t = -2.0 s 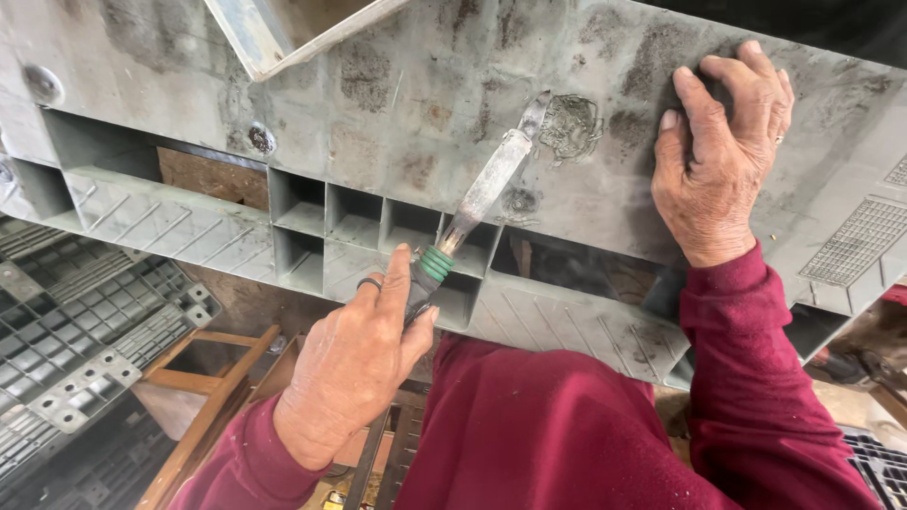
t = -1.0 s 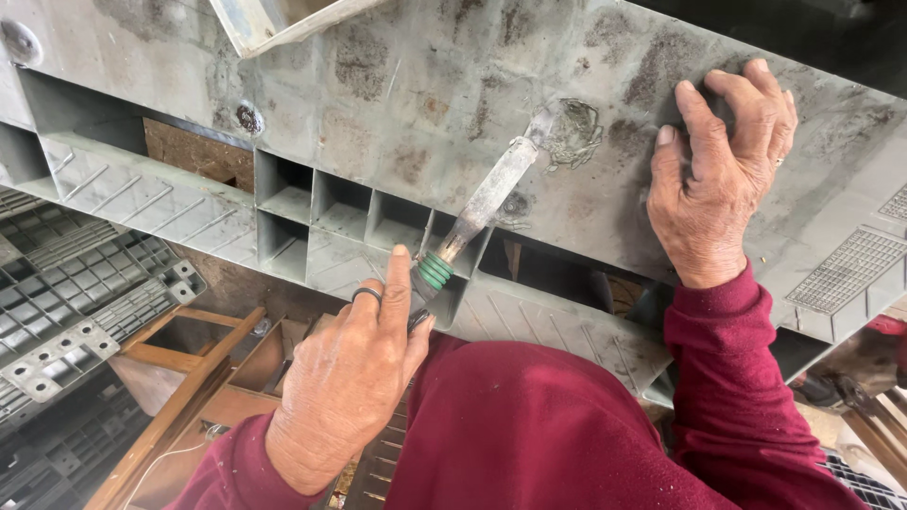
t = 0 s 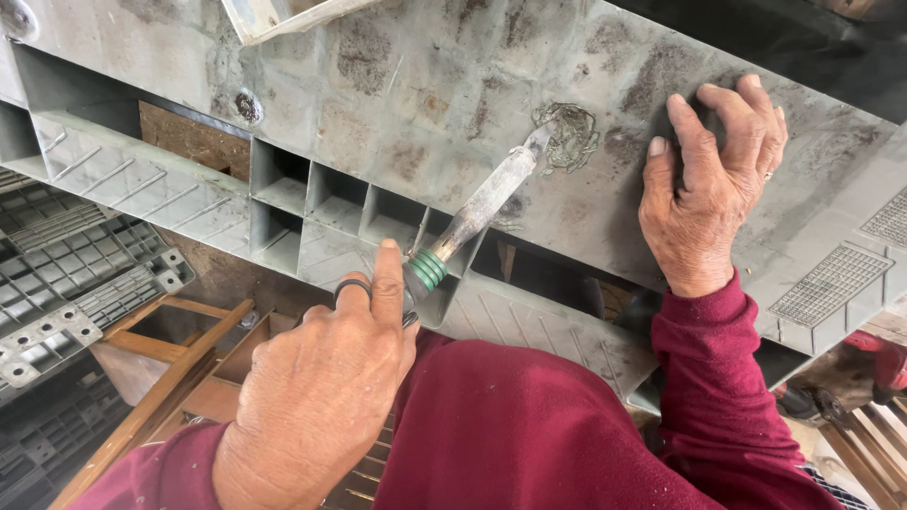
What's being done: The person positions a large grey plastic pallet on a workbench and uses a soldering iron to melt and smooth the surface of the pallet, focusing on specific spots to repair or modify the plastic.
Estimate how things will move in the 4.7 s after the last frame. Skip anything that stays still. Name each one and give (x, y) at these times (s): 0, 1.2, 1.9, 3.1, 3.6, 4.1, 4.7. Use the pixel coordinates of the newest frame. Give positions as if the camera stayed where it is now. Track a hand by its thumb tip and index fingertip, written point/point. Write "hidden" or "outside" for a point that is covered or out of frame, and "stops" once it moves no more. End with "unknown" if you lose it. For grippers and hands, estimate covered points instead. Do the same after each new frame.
soldering iron with green collar: (458, 231) (441, 214) (446, 217) (446, 207) (450, 215) (458, 233) (457, 241)
left hand: (403, 335)/(385, 244) (389, 312)/(370, 218) (395, 317)/(378, 222) (389, 299)/(376, 209) (393, 316)/(376, 220) (406, 340)/(381, 247) (407, 341)/(380, 251)

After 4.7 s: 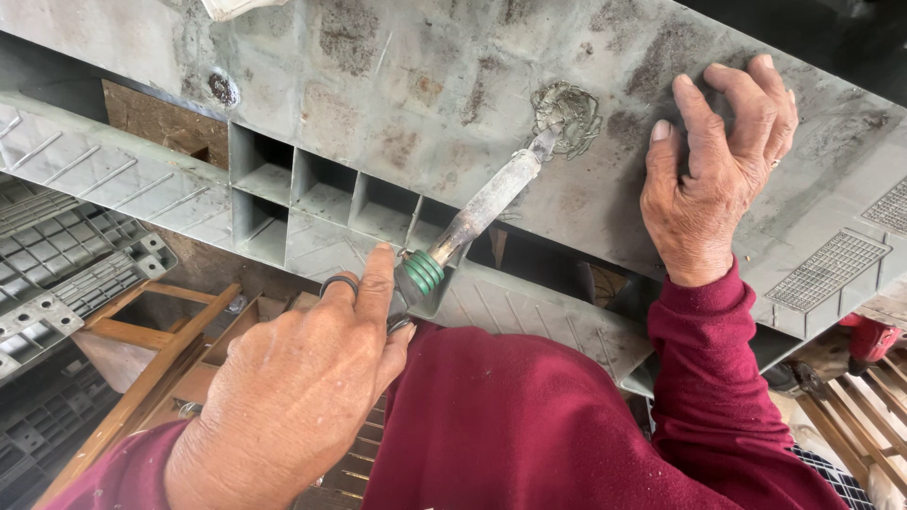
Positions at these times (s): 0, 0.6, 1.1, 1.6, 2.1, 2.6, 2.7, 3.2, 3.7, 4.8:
soldering iron with green collar: (456, 237) (459, 241) (460, 239) (456, 221) (458, 225) (458, 212) (464, 220) (483, 247) (491, 243) (505, 258)
left hand: (407, 343)/(375, 248) (409, 346)/(381, 252) (403, 339)/(381, 249) (388, 302)/(380, 214) (392, 299)/(388, 213) (401, 293)/(389, 210) (408, 305)/(394, 221) (443, 339)/(416, 262) (464, 334)/(430, 262) (485, 358)/(441, 284)
right hand: (663, 129)/(672, 97) (663, 129)/(673, 99) (668, 126)/(674, 91) (685, 127)/(688, 100) (703, 129)/(699, 103) (702, 129)/(700, 104) (699, 128)/(699, 102) (688, 123)/(689, 103) (678, 129)/(677, 104) (670, 131)/(673, 102)

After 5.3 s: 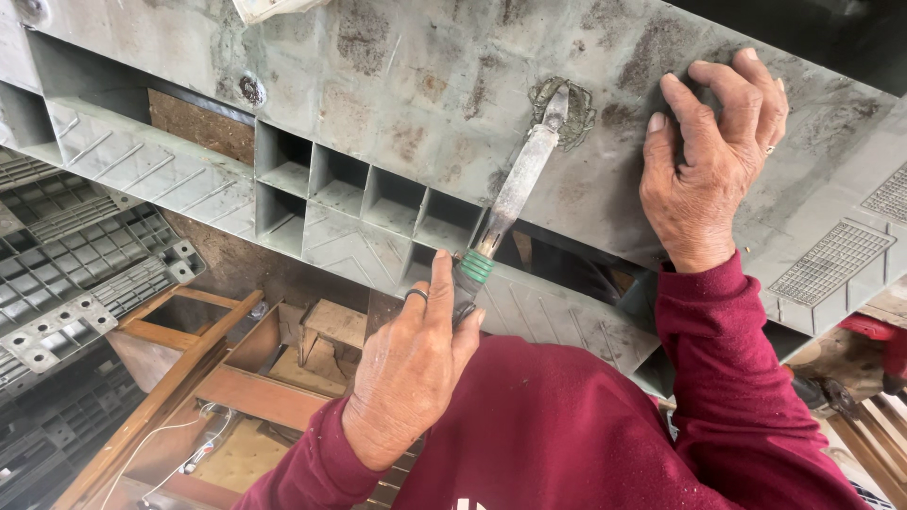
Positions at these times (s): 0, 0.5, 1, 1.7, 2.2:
soldering iron with green collar: (495, 229) (485, 227) (437, 189) (421, 151) (422, 157)
left hand: (478, 322)/(436, 250) (464, 313)/(425, 242) (365, 274)/(369, 189) (325, 228)/(338, 127) (330, 239)/(344, 138)
right hand: (659, 120)/(661, 93) (661, 123)/(659, 93) (664, 119)/(659, 96) (679, 108)/(668, 92) (677, 108)/(668, 89)

